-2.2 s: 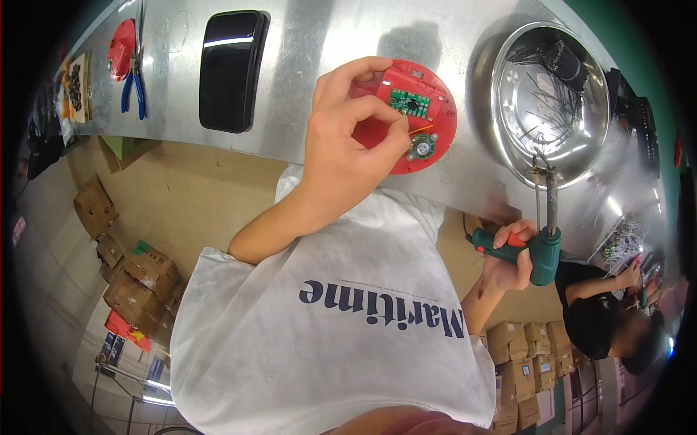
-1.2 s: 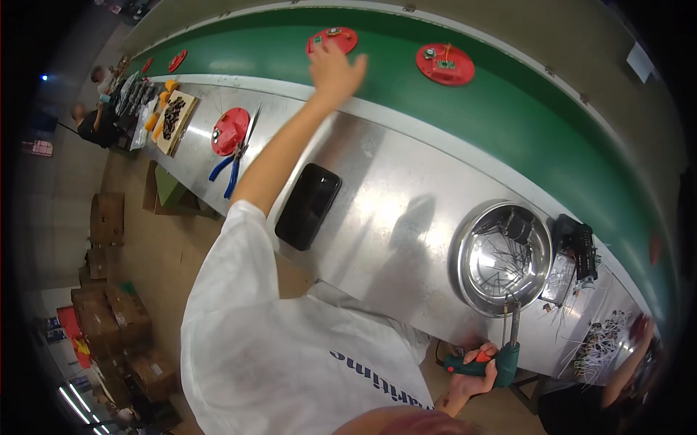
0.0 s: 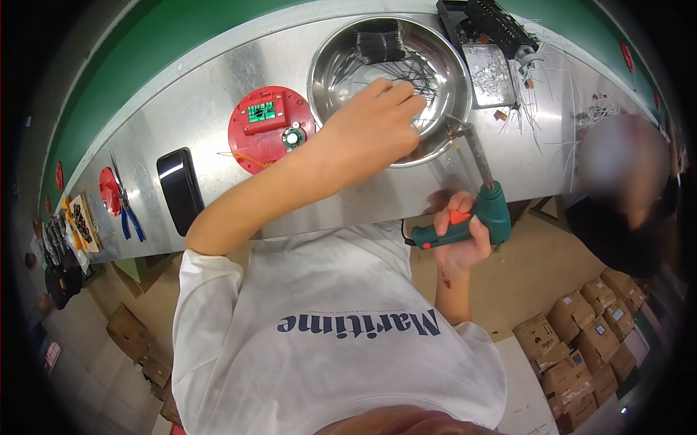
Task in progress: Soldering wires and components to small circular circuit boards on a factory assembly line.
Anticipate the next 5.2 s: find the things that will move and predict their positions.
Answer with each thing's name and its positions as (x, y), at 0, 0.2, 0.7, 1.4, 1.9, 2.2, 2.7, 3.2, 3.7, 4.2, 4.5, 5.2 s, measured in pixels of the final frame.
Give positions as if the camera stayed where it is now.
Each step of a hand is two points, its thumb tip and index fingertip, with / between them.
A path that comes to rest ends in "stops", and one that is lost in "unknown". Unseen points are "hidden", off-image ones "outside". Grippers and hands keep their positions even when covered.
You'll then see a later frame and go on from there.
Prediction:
green soldering gun: (491, 207) (492, 208) (429, 170) (414, 165) (357, 154) (355, 157) (360, 149) (381, 155) (436, 213) (435, 202) (379, 159) (362, 150)
red disc with circuit board: (271, 129) (271, 129) (271, 129) (270, 131) (281, 171) stops
left hand: (392, 140)/(407, 130) (397, 142)/(407, 135) (351, 214)/(350, 207) (274, 152)/(276, 144) (305, 210)/(308, 202) (305, 220)/(308, 212) (308, 210)/(310, 203) (303, 197)/(309, 191) (296, 189)/(302, 185) (297, 192)/(303, 188) (305, 203)/(309, 196) (306, 210)/(311, 203)
right hand: (477, 219)/(464, 206) (477, 220)/(465, 208) (382, 204)/(393, 169) (364, 198)/(377, 165) (322, 197)/(325, 166) (323, 209)/(323, 174) (323, 196)/(328, 162) (346, 190)/(349, 166) (410, 237)/(406, 218) (406, 228)/(402, 206) (339, 202)/(347, 166) (321, 196)/(328, 164)

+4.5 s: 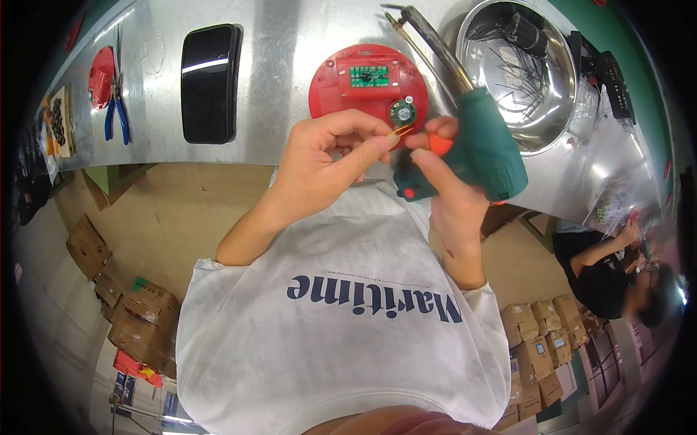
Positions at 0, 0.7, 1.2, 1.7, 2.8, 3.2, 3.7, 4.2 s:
green soldering gun: (486, 133) (482, 118) (488, 119) (479, 114) (495, 140) (481, 128) (482, 127) (528, 162)
left hand: (386, 143)/(391, 136) (383, 151)/(390, 145) (393, 156)/(400, 147) (393, 153)/(397, 146) (374, 139)/(380, 127) (384, 161)/(391, 148) (386, 162)/(391, 153) (329, 97)/(327, 69)
right hand: (422, 156)/(444, 122) (410, 143)/(434, 112) (418, 145)/(439, 115) (422, 138)/(433, 111) (430, 157)/(448, 126) (410, 153)/(434, 125) (409, 155)/(434, 123) (459, 170)/(493, 141)

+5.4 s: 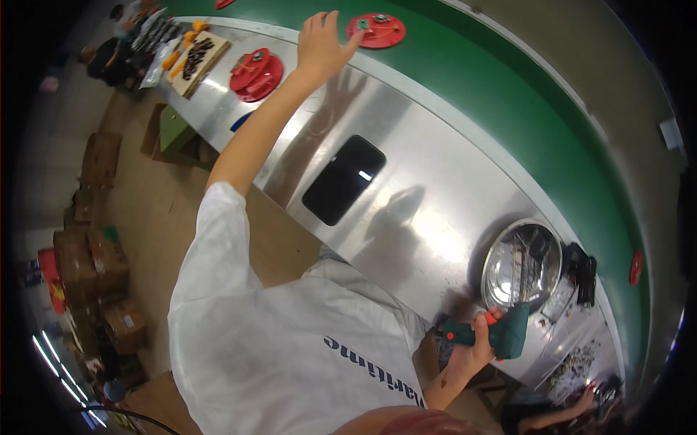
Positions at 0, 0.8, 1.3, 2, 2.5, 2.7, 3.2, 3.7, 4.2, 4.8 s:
green soldering gun: (510, 326) (496, 319) (481, 299) (471, 287) (474, 280) (475, 280) (477, 282) (476, 282) (481, 290) (475, 341)
red disc with circuit board: (376, 30) (418, 268) (413, 261) (415, 257) stops
left hand: (347, 32)/(327, 9) (401, 256)/(437, 238) (404, 279)/(407, 272) (407, 301)/(415, 294) (411, 296)/(419, 291) (412, 295)/(419, 290) (416, 293)/(421, 287) (411, 292)/(419, 286) (406, 282)/(415, 278) (414, 265)/(415, 262)
right hand: (482, 317)/(503, 308) (448, 319)/(480, 302) (429, 305)/(456, 287) (425, 291)/(446, 275) (432, 289)/(448, 273) (435, 290)/(449, 274) (434, 292)/(451, 276) (431, 292)/(449, 275) (438, 295)/(456, 280) (448, 342)/(451, 331)

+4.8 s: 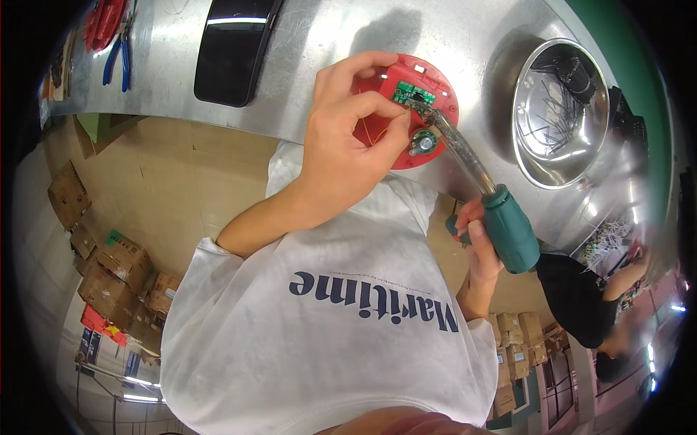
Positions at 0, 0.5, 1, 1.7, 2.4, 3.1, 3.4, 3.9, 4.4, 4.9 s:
green soldering gun: (506, 220) (507, 218) (503, 220) (519, 236) (519, 227) (528, 224) (530, 222) (528, 221) (528, 219) (521, 224)
red disc with circuit board: (97, 22) (97, 22) (97, 22) (97, 22) (97, 22) (108, 16) (102, 21) (88, 77) (80, 63) (82, 67)
red disc with circuit board: (404, 111) (406, 108) (413, 109) (445, 108) outside hidden hidden hidden hidden hidden
left hand: (401, 120)/(401, 117) (400, 117)/(399, 116) (397, 118)/(397, 117) (393, 118)/(391, 117) (401, 17)/outside unknown
right hand: (471, 223)/(473, 204) (467, 223)/(474, 203) (468, 223)/(473, 204) (495, 241)/(499, 209) (497, 231)/(503, 203) (512, 221)/(507, 203) (515, 220)/(509, 203) (513, 218)/(508, 203) (512, 219)/(508, 202) (503, 223)/(498, 207)

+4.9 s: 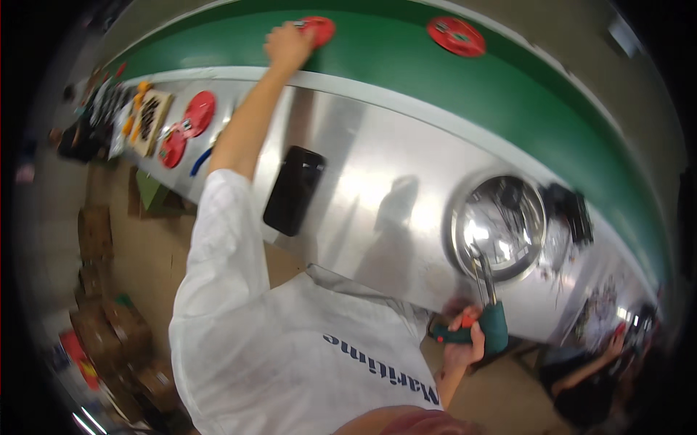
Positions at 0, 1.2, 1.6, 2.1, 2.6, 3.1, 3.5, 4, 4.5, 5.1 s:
green soldering gun: (492, 323) (494, 326) (501, 328) (507, 329) (511, 330) (504, 316) (487, 288) (484, 280) (487, 284) (469, 265)
red disc with circuit board: (310, 32) (418, 165) (428, 223) (419, 221) (419, 221) (419, 221) (419, 221) (419, 221) (416, 221) (407, 245)
short black wire: hidden hidden hidden hidden hidden (468, 284) (435, 290) (432, 288) hidden hidden
left hand: (312, 30)/(289, 30) (382, 149)/(410, 136) (410, 208)/(440, 194) (467, 259)/(472, 251) (478, 253)/(490, 245) (451, 287)/(457, 279) (422, 292)/(428, 287) (418, 288)/(423, 281) (411, 244)/(416, 239) (402, 286)/(411, 280)
right hand: (476, 325)/(472, 314) (478, 330)/(473, 315) (486, 333)/(480, 318) (498, 336)/(490, 321) (502, 337)/(496, 323) (484, 317)/(483, 302) (441, 295)/(464, 276) (434, 292)/(461, 269) (440, 290)/(465, 271) (423, 278)/(441, 260)

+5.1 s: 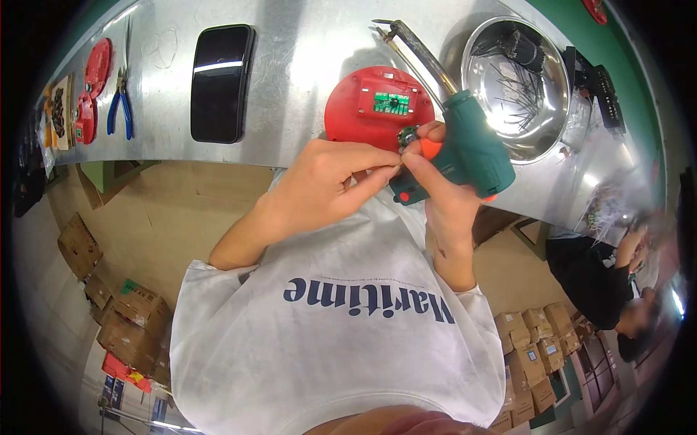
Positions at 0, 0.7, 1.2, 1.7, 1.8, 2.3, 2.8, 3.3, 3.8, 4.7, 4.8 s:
green soldering gun: (474, 135) (479, 131) (488, 140) (497, 199) (498, 199) (498, 205) (515, 211) (526, 222) (526, 222) (519, 220) (520, 218)
red disc with circuit board: (379, 115) (378, 115) (378, 115) (374, 112) (374, 112) (373, 111) (374, 111) (375, 111) (388, 97) outside outside
left hand: (385, 173)/(396, 163) (395, 166)/(402, 157) (384, 153)/(389, 140) (378, 126)/(378, 121) (377, 126)/(378, 121) (376, 125)/(377, 120) (377, 123)/(376, 121) (370, 126)/(370, 121) (362, 84)/(389, 50) (468, 110)/(479, 111) (467, 106)/(483, 107)
right hand: (412, 158)/(433, 129) (425, 152)/(438, 127) (441, 155)/(447, 134) (462, 213)/(461, 199) (465, 213)/(463, 199) (460, 211)/(461, 196) (488, 223)/(487, 192) (509, 229)/(502, 209) (509, 228)/(501, 210) stops

